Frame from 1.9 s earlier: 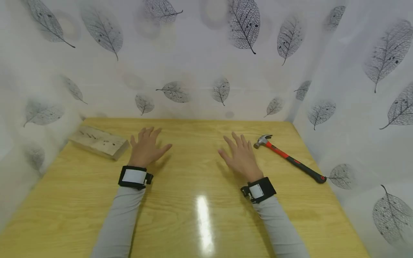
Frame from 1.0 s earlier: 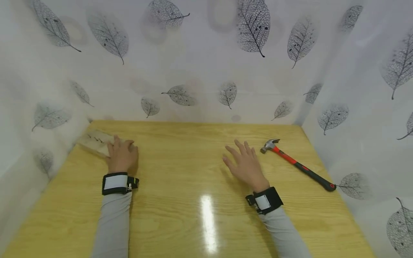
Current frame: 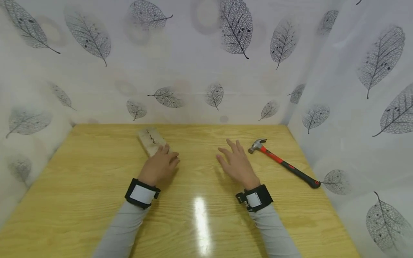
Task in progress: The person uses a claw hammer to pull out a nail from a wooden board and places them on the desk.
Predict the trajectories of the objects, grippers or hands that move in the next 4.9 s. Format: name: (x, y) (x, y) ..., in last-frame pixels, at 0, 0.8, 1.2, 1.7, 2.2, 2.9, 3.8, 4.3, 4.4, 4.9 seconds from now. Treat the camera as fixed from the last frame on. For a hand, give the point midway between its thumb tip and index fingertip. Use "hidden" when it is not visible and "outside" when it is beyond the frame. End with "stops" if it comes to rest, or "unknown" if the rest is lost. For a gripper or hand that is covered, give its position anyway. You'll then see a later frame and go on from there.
wooden board: (156, 145) (184, 149) (186, 149) (188, 152) stops
red and black claw hammer: (281, 161) (281, 161) (281, 161) (281, 161) (280, 161) (281, 159) (272, 156) (235, 155) (224, 157) (206, 162)
small metal nail: (153, 140) (182, 143) stops
small metal nail: (150, 136) (181, 139) stops
left hand: (178, 157) (204, 170) (207, 171) (196, 160) (171, 144) (161, 141) (164, 142) (195, 150) (203, 156) (205, 165)
right hand: (217, 153) (216, 153) (229, 147) (254, 147) (291, 166) (293, 171) (288, 169) (254, 163) (245, 164) (224, 165)

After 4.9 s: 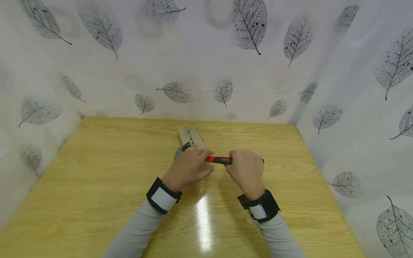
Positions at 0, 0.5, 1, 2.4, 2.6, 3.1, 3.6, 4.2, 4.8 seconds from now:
red and black claw hammer: (215, 159) (207, 160) (205, 147) (229, 151) (232, 148) (218, 136) (204, 126) (195, 117) (189, 115)
left hand: (213, 162) (203, 167) (199, 157) (205, 142) (193, 142) (188, 149) (186, 150) (184, 149) (183, 151)
right hand: (232, 163) (223, 163) (232, 130) (244, 128) (245, 126) (221, 108) (200, 96) (183, 85) (173, 85)

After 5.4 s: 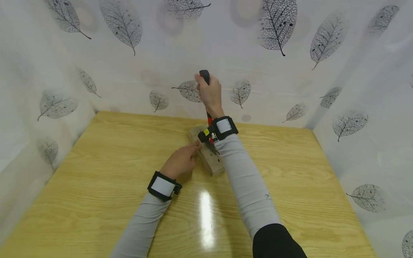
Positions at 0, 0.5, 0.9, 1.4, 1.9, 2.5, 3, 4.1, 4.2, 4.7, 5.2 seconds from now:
red and black claw hammer: (209, 117) (219, 123) (223, 129) (235, 136) (246, 144) (250, 148) (250, 150) stops
small metal nail: hidden hidden hidden (215, 142) (217, 141) (207, 143) (206, 145) (140, 143) (138, 143) (137, 148) (136, 149)
left hand: (197, 152) (199, 150) (199, 150) (200, 150) (199, 150) (207, 145) (208, 149) (139, 144) (137, 144) (133, 149) (139, 142)
right hand: (196, 80) (214, 87) (221, 101) (241, 117) (266, 129) (274, 134) (274, 135) (264, 134) stops

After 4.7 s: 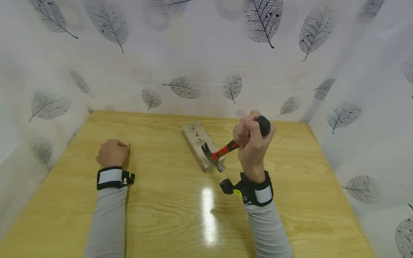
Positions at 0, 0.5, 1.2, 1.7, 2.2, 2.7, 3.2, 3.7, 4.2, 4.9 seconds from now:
red and black claw hammer: (231, 145) (231, 145) (229, 141) (216, 133) (207, 121) (196, 113) (193, 112) (196, 110) (194, 109) (207, 117)
left hand: (125, 148) (131, 140) (190, 146) stops
right hand: (247, 127) (247, 125) (245, 126) (222, 111) (201, 88) (184, 80) (178, 79) (183, 76) (181, 75) (208, 88)

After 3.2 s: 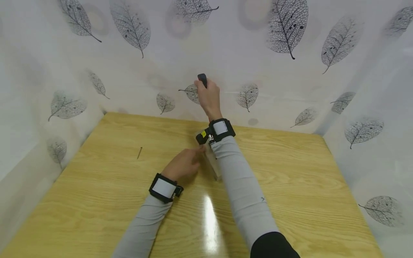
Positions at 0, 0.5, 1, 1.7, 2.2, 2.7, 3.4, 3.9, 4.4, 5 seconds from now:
red and black claw hammer: (210, 118) (213, 117) (211, 116) (227, 125) (233, 130) (241, 138) (246, 148) (253, 153) stops
small metal nail: hidden hidden hidden hidden (216, 140) (220, 139) (221, 144) (212, 146) (211, 142) (176, 135)
left hand: (201, 156) (203, 156) (202, 156) (203, 154) (203, 154) (204, 154) (205, 149) (213, 150) (210, 144) (177, 136)
right hand: (196, 85) (201, 83) (200, 81) (230, 96) (241, 107) (252, 120) (263, 134) (271, 139) stops

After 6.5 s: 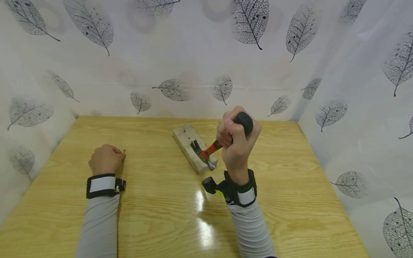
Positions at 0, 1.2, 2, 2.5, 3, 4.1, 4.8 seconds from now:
red and black claw hammer: (217, 145) (211, 136) (196, 122) (193, 113) (187, 108) (181, 107) (183, 109)
left hand: (122, 156) (179, 148) stops
right hand: (229, 126) (220, 117) (199, 95) (189, 80) (176, 75) (168, 74) (176, 75)

